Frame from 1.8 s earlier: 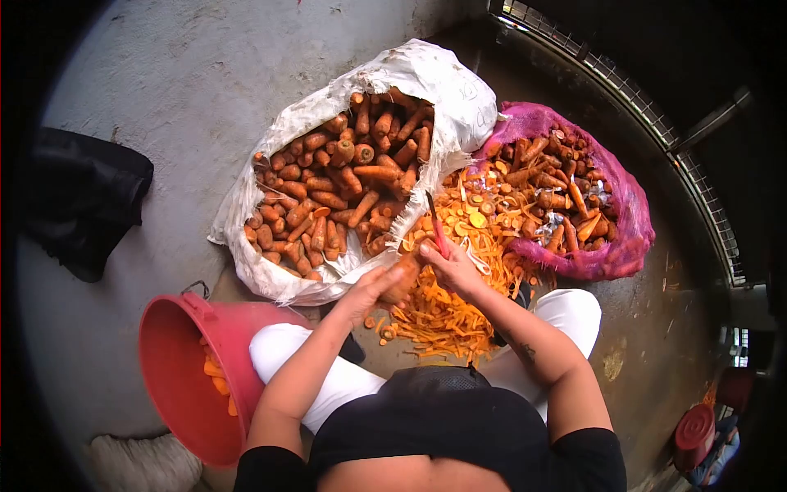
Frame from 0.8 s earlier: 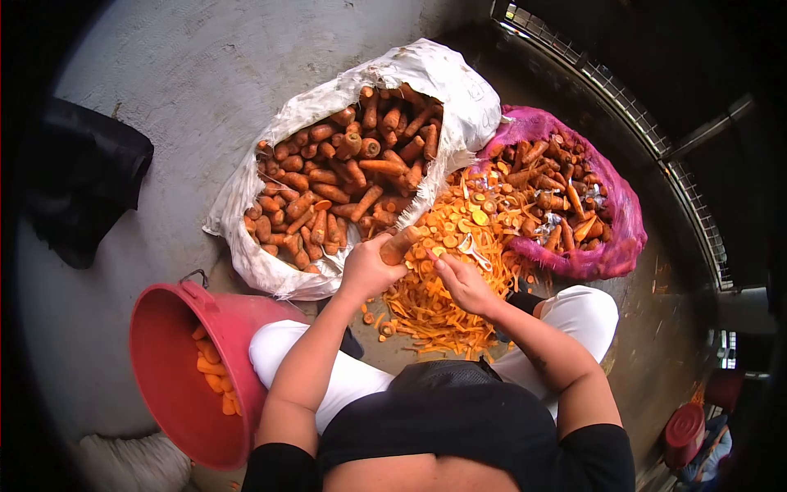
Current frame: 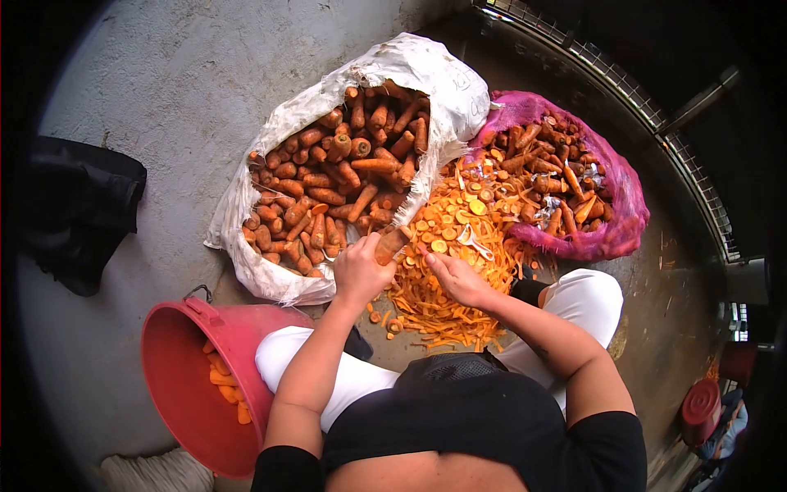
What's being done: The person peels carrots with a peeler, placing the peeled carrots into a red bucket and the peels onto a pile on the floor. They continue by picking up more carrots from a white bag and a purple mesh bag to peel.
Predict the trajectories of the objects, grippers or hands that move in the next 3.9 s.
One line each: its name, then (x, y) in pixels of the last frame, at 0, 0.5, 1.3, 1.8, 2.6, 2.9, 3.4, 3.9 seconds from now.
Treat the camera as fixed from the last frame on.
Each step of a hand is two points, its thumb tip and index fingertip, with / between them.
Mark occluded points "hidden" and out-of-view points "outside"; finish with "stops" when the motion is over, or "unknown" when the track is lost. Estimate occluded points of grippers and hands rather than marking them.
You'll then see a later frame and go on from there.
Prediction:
large carrot: (390, 245) (404, 252) (362, 238) (374, 232) (407, 246) (419, 254) (421, 256) (425, 265)
red-handled knife: (421, 248) (429, 277) (451, 272) stops
metal Y-shaped peeler: (473, 242) (473, 242) (473, 242) (483, 235) (447, 206) (435, 243) (432, 258) (433, 270)
left hand: (392, 259)/(379, 239) (415, 267)/(408, 245) (347, 215)/(366, 224) (361, 210)/(378, 217) (396, 225)/(419, 232) (408, 227)/(433, 230) (410, 234)/(431, 238) (415, 239)/(437, 244)
right hand: (428, 256)/(425, 267) (435, 283)/(438, 281) (473, 247)/(483, 243) (477, 247)/(484, 242) (460, 176)/(453, 211) (438, 213)/(455, 226) (432, 227)/(456, 242) (430, 234)/(452, 248)

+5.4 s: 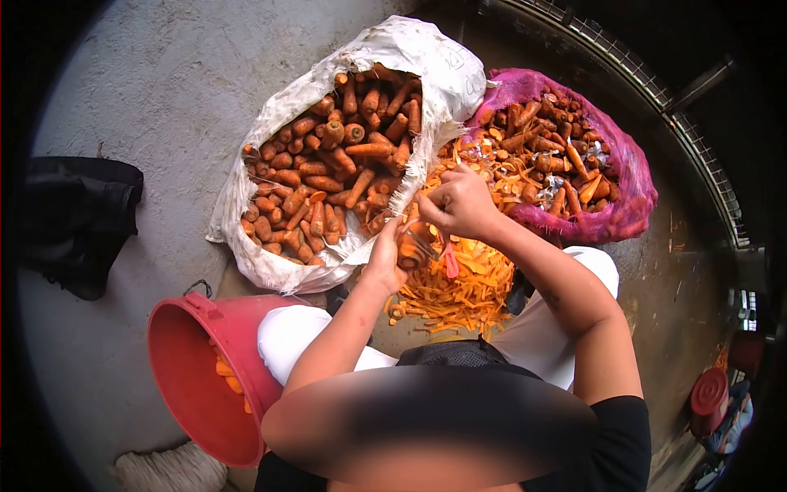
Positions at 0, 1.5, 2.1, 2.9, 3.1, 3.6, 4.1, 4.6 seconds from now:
metal Y-shaped peeler: (422, 236) (419, 227) (418, 253) (418, 253) (418, 256) (462, 178) (417, 250) (417, 248)
left hand: (402, 214)/(423, 215) (391, 220)/(410, 222) (401, 224)/(423, 227) (396, 224)/(416, 228) (399, 227)/(419, 229) (403, 237)/(430, 241) (397, 222)/(417, 225) (396, 224)/(417, 227)
right hand: (422, 200)/(436, 211) (415, 198)/(428, 212) (417, 209)/(438, 223) (414, 218)/(435, 230) (416, 220)/(437, 231) (467, 145)/(477, 167) (414, 215)/(435, 226) (413, 209)/(427, 221)

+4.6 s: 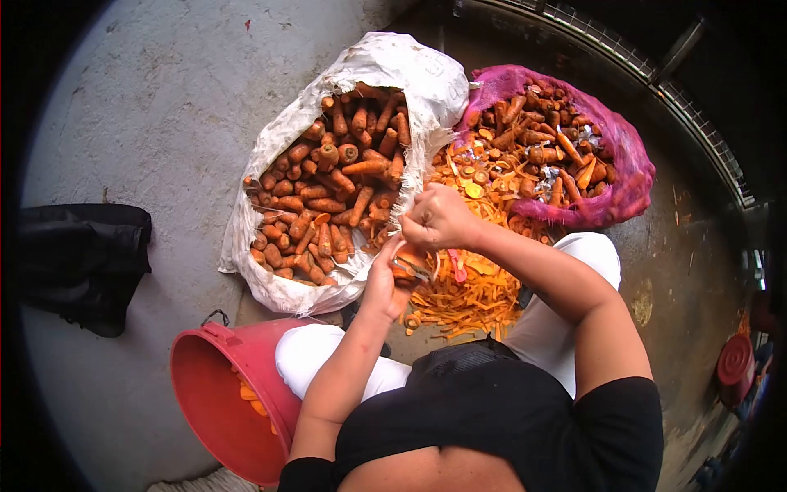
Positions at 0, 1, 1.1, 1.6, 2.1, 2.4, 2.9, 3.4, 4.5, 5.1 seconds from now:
metal Y-shaped peeler: (413, 257) (417, 263) (416, 257) (446, 177) (417, 268) (456, 185) (413, 267) (441, 180) (435, 205) (420, 247)
left hand: (392, 237)/(413, 237) (399, 238)/(419, 234) (396, 236)/(416, 232) (383, 236)/(413, 238) (396, 239)/(415, 237) (403, 248)/(429, 251) (392, 236)/(413, 236) (390, 244)/(416, 245) (385, 241)/(411, 244) (393, 241)/(413, 239)
right hand: (404, 220)/(421, 230) (407, 229)/(426, 236) (408, 224)/(425, 233) (440, 152)/(450, 179) (409, 234)/(431, 242) (455, 155)/(470, 176) (409, 233)/(430, 243) (449, 154)/(461, 178) (430, 173)/(447, 195) (413, 214)/(431, 222)

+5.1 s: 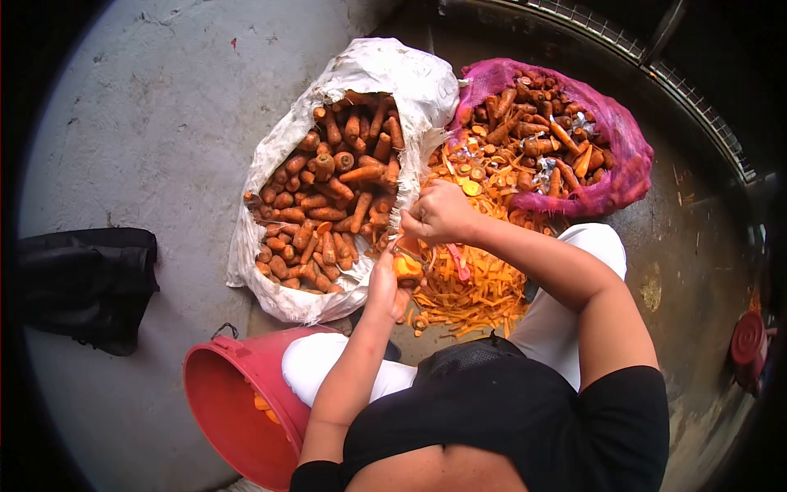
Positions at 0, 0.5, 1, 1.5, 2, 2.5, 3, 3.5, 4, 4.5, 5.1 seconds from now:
metal Y-shaped peeler: (414, 250) (447, 165) (415, 261) (430, 201) (412, 268) (420, 239) (433, 202) (410, 268) (451, 173) (412, 267) (406, 271)
left hand: (389, 245)/(409, 241) (394, 250)/(421, 252) (394, 241)/(412, 238) (387, 242)/(412, 240) (389, 239)/(409, 237) (387, 241)/(409, 238) (401, 250)/(423, 255) (387, 239)/(409, 237) (391, 246)/(414, 242) (393, 243)/(416, 240) (386, 242)/(408, 240)
right hand: (405, 217)/(424, 224) (455, 137)/(464, 159) (403, 229)/(423, 235) (422, 170)/(435, 189) (402, 229)/(423, 238) (409, 200)/(426, 214) (434, 169)/(451, 185) (399, 235)/(422, 243) (452, 140)/(467, 162) (403, 224)/(422, 234) (399, 239)/(419, 246)

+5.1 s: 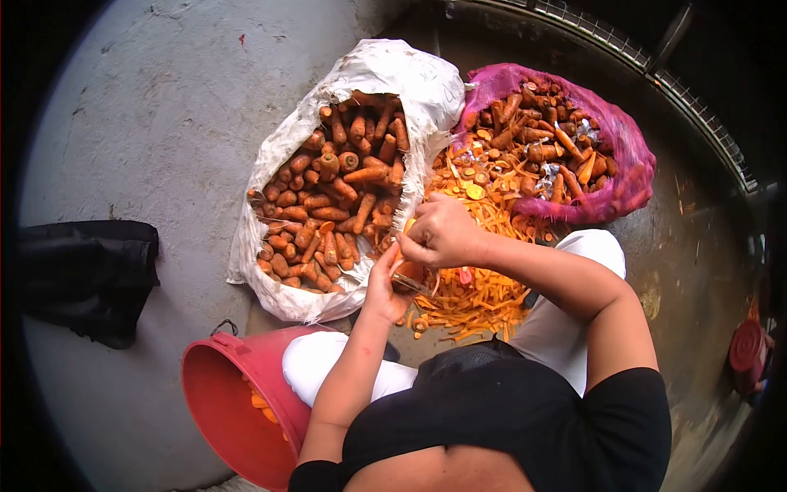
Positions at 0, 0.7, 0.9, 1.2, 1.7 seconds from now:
metal Y-shaped peeler: (411, 273) (427, 237) (412, 275) (464, 185) (413, 272)
left hand: (390, 243)/(412, 242) (392, 247)/(415, 243) (394, 248)/(414, 243) (402, 255)/(428, 258) (389, 249)/(408, 245)
right hand: (404, 241)/(424, 248) (416, 190)/(429, 213) (406, 240)/(428, 248) (460, 153)/(478, 174) (409, 234)/(429, 244)

